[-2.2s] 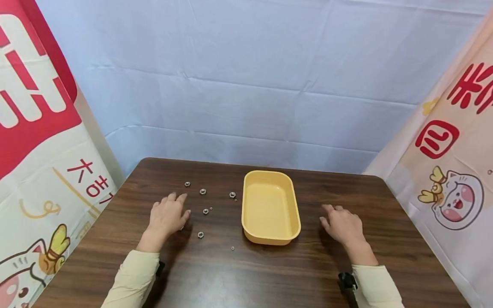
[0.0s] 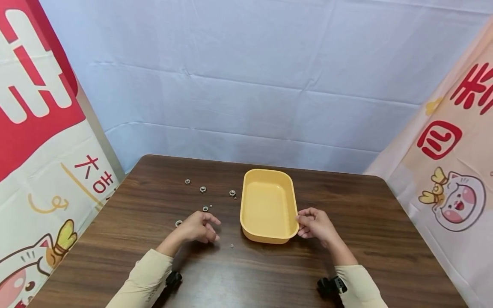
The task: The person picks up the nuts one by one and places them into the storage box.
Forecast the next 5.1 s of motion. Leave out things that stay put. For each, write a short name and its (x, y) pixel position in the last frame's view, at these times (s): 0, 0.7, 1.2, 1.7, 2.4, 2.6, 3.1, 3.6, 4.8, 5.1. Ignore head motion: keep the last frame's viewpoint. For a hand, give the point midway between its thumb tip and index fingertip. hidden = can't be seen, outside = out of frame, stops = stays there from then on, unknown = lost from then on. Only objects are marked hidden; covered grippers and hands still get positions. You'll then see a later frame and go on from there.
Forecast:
small silver nut: (232, 246) (232, 246) (232, 246) (231, 246) hidden hidden hidden (231, 241) (234, 219) (239, 215)
left hand: (225, 232) (232, 240) (236, 248) (236, 249) (236, 248) (235, 246) (235, 246) (237, 242) (241, 221) (247, 216)

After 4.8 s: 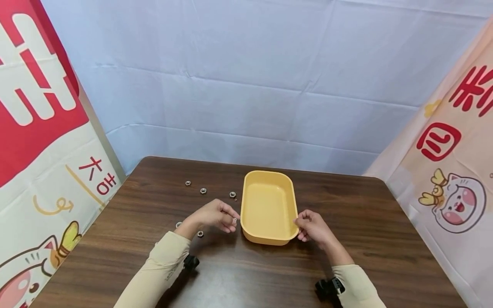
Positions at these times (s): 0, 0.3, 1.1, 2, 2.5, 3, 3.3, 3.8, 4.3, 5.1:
small silver nut: (235, 221) (240, 216) (248, 206) hidden hidden (253, 217) stops
left hand: (242, 222) (248, 218) (255, 206) (260, 199) (259, 204) (262, 205) (266, 203) (263, 204) (252, 203) (239, 208)

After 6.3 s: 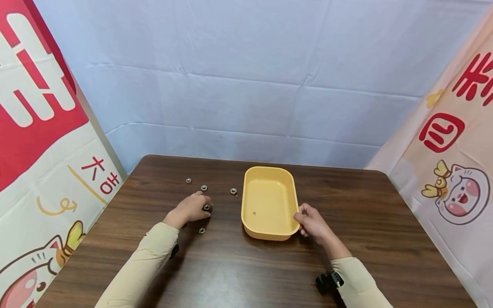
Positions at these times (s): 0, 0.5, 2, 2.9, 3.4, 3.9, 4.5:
medium silver nut: (206, 207) (206, 207) (208, 207) (210, 201) (213, 204) (225, 195) (234, 191)
left hand: (217, 210) (213, 210) (214, 210) (217, 203) (220, 205) (231, 197) (242, 193)

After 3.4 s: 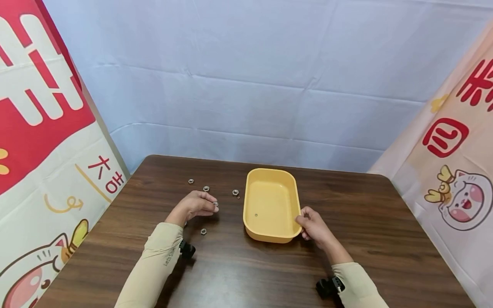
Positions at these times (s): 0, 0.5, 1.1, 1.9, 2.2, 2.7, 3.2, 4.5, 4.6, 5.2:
medium silver nut: (216, 204) (227, 197) (237, 193) (249, 184) (253, 182) (261, 183) hidden (263, 209) stops
left hand: (222, 206) (234, 198) (244, 194) (256, 186) (260, 184) (268, 184) (271, 190) (275, 201) (276, 201) (276, 197)

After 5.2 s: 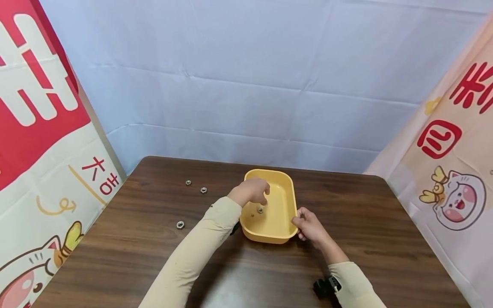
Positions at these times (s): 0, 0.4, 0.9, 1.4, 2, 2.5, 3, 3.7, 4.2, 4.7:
left hand: (274, 198) (270, 198) (257, 197) (245, 200) (237, 207) (235, 213) (222, 214) (204, 215) (194, 219) (185, 223)

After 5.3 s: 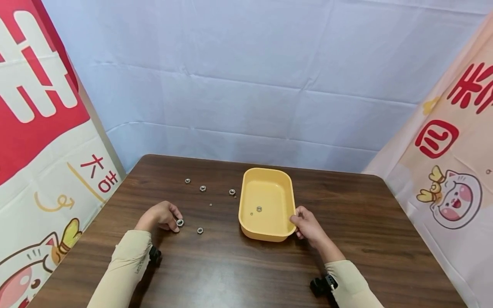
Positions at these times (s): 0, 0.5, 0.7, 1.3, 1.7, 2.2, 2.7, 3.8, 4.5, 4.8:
large silver nut: (180, 222) (181, 223) (181, 219) (185, 210) (184, 212) (191, 211) (201, 207) (223, 204) (230, 202) (232, 201)
left hand: (185, 226) (186, 226) (185, 222) (192, 213) (191, 214) (197, 213) (207, 210) (229, 205) (236, 204) (239, 204)

